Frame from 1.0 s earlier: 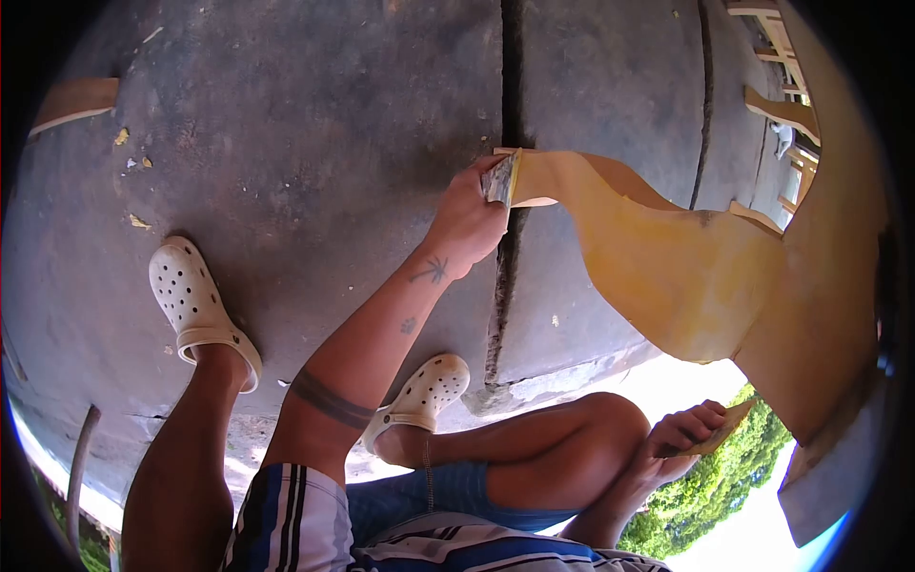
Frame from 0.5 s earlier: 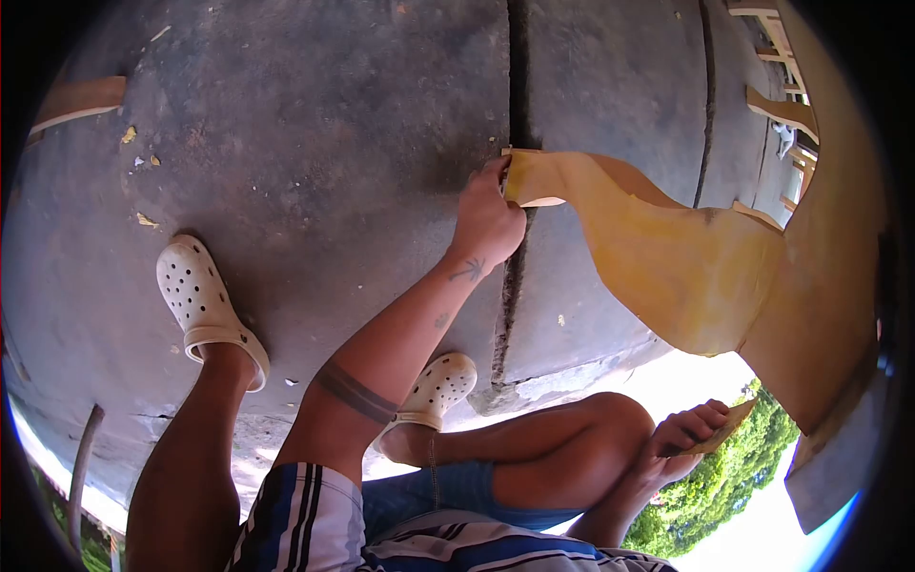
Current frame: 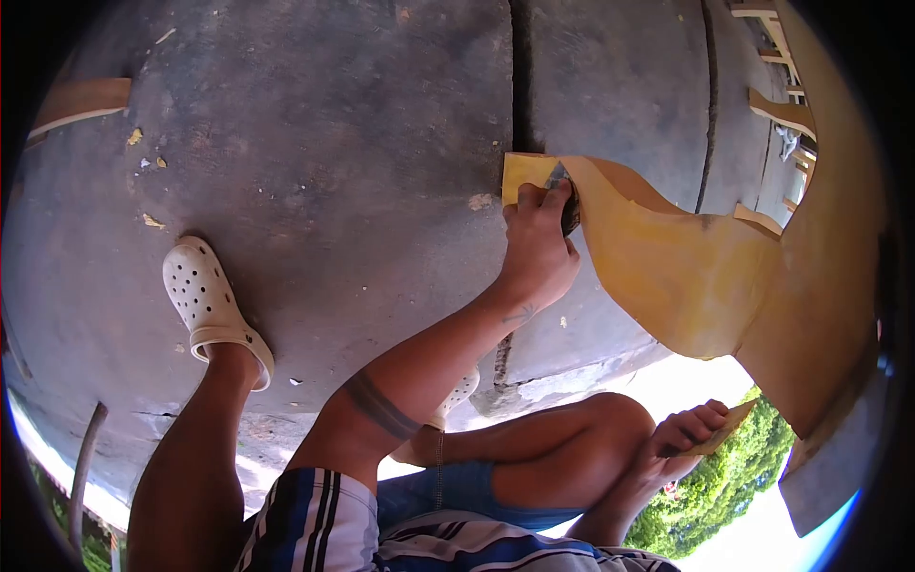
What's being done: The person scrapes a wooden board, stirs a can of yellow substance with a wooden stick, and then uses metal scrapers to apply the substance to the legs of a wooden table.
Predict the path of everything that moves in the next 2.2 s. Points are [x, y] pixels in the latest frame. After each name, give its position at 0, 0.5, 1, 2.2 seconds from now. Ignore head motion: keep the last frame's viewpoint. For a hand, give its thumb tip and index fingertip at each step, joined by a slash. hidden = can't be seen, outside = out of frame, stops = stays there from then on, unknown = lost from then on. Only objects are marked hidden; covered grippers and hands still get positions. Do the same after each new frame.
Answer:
small metal scraper: [563, 196] [569, 196] [550, 214] [530, 215]
left hand: [546, 237]/[558, 186] [556, 235]/[566, 187] [546, 246]/[555, 198] [520, 243]/[535, 196]

